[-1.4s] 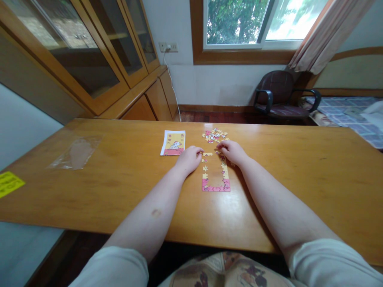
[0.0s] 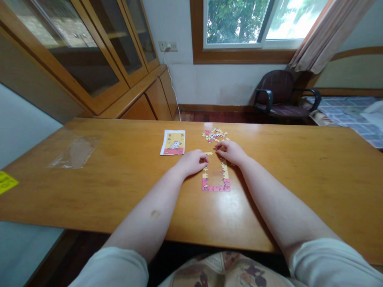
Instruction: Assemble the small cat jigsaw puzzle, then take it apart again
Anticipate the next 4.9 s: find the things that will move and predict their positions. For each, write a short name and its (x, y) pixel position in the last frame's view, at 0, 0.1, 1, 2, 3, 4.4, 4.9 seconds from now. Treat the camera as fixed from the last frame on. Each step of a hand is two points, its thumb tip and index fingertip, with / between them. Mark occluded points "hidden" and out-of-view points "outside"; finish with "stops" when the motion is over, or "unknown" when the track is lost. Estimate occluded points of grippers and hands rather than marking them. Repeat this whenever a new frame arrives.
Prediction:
left hand: (206, 164)/(207, 164) (206, 166)/(207, 166) (206, 176)/(207, 177) (200, 154)/(201, 157) (200, 155)/(202, 156) (205, 162)/(208, 163) (205, 186)/(198, 177)
right hand: (218, 151)/(216, 149) (218, 151)/(216, 149) (217, 152)/(215, 148) (221, 151)/(216, 148) (221, 157)/(217, 151) (220, 158)/(223, 156) (220, 157)/(223, 156)

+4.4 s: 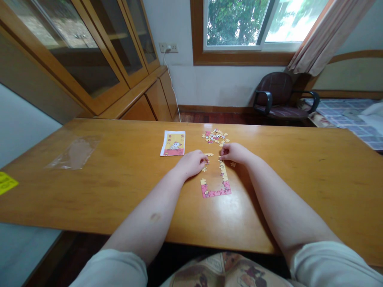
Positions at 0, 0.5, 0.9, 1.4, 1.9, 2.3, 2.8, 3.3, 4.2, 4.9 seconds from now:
yellow puzzle piece: hidden hidden hidden hidden hidden hidden (226, 146) (234, 149) stops
left hand: (205, 163)/(208, 164) (205, 187)/(198, 178) (206, 183)/(199, 173) (206, 181)/(200, 172) (206, 183)/(200, 173) (204, 168)/(201, 167) (204, 169)/(203, 167) (201, 159)/(201, 160) (195, 154)/(195, 156) (192, 157)/(195, 153)
right hand: (220, 159)/(223, 157) (219, 158)/(223, 157) (220, 157)/(223, 156) (221, 157)/(224, 156) (222, 158)/(225, 157) (222, 156)/(225, 156) (224, 147)/(226, 149) (243, 153)/(242, 153) (240, 154)/(236, 154) (239, 153)/(235, 153)

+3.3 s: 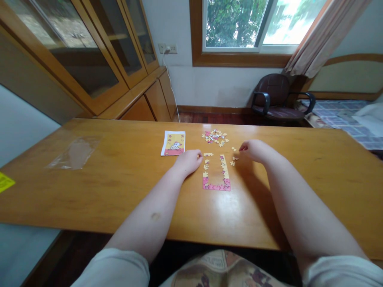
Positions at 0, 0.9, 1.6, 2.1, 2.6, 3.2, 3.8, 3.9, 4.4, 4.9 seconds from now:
yellow puzzle piece: (234, 149) (234, 149) (234, 149) (234, 149) (230, 149) (240, 150) (238, 150) (235, 150) (207, 167) (206, 169)
yellow patterned puzzle piece: hidden (198, 159) (198, 159) (198, 159) (199, 159) (205, 161) (206, 162) (206, 162) hidden hidden
left hand: (201, 158)/(201, 159) (195, 154)/(195, 155) (193, 157)/(195, 153) (192, 155)/(195, 152) (201, 160)/(202, 160) (203, 168)/(206, 165) stops
right hand: (242, 153)/(241, 153) (239, 154)/(235, 153) (238, 153)/(234, 153) (242, 150)/(237, 148) (239, 153)/(230, 151) (243, 153)/(239, 153) (241, 151)/(241, 151) (238, 152)/(237, 152) (209, 169)/(207, 169) (208, 171)/(205, 172)

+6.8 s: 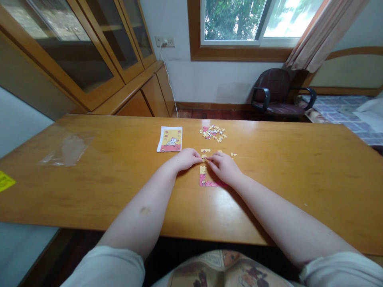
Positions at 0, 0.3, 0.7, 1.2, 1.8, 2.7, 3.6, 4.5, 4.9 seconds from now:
left hand: (202, 161)/(199, 163) (202, 164)/(198, 167) (201, 164)/(198, 167) (200, 164)/(200, 164) (199, 164)/(198, 166) (200, 155)/(203, 153) (194, 151)/(196, 152) (187, 149)/(193, 145) (192, 152)/(196, 152)
right hand: (208, 162)/(206, 161) (207, 169)/(207, 170) (206, 172)/(206, 174) (206, 172)/(207, 175) (228, 158)/(228, 159) (229, 154)/(227, 151) (238, 151)/(234, 152) (232, 153)/(232, 153) (231, 149)/(230, 149)

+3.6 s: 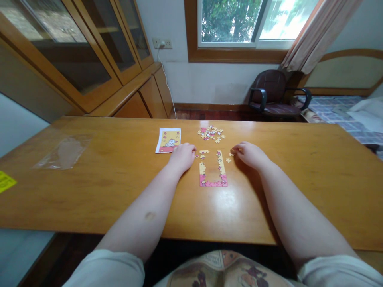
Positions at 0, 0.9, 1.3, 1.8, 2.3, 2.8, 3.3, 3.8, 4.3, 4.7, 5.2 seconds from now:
yellow puzzle piece: hidden (191, 152) (193, 151) (191, 153) (191, 153) (192, 151) (191, 152) (192, 152) (210, 149) (214, 151) (214, 151)
yellow puzzle piece: (231, 154) (230, 153) (228, 149) (229, 148) (228, 150) (227, 150) (226, 149) (225, 149) hidden hidden hidden
left hand: (193, 152)/(195, 153) (185, 150)/(192, 146) (191, 153)/(194, 153) (187, 153)/(191, 152) (187, 150)/(191, 150) (190, 152)/(193, 151) (191, 152)/(191, 152) (191, 153)/(191, 152) (209, 149)/(208, 148) (213, 151)/(211, 149) (213, 151)/(213, 149)
right hand: (236, 151)/(233, 152) (230, 153)/(230, 153) (230, 150)/(228, 150) (231, 148)/(228, 148) (232, 150)/(228, 150) (231, 149)/(227, 149) (230, 149)/(226, 149) (230, 149)/(225, 149) (226, 152)/(222, 152) (224, 153)/(218, 150) (224, 155)/(216, 152)

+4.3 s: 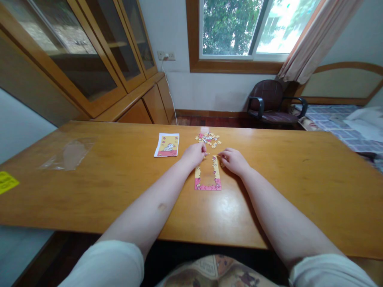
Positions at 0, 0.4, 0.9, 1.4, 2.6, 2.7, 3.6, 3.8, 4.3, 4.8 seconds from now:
left hand: (206, 154)/(205, 153) (210, 156)/(209, 154) (210, 156)/(210, 154) (210, 156)/(212, 153) (191, 135)/(192, 135) (192, 145)/(194, 146) (200, 157)/(202, 156) (200, 155)/(202, 153) (192, 148)/(194, 149) (195, 154)/(196, 154)
right hand: (222, 157)/(218, 157) (220, 158)/(215, 155) (220, 160)/(213, 157) (219, 159)/(214, 158) (217, 160)/(212, 158) (217, 160)/(212, 158) (233, 152)/(228, 151) (230, 156)/(225, 156) (225, 164)/(226, 164) (227, 164)/(223, 164)

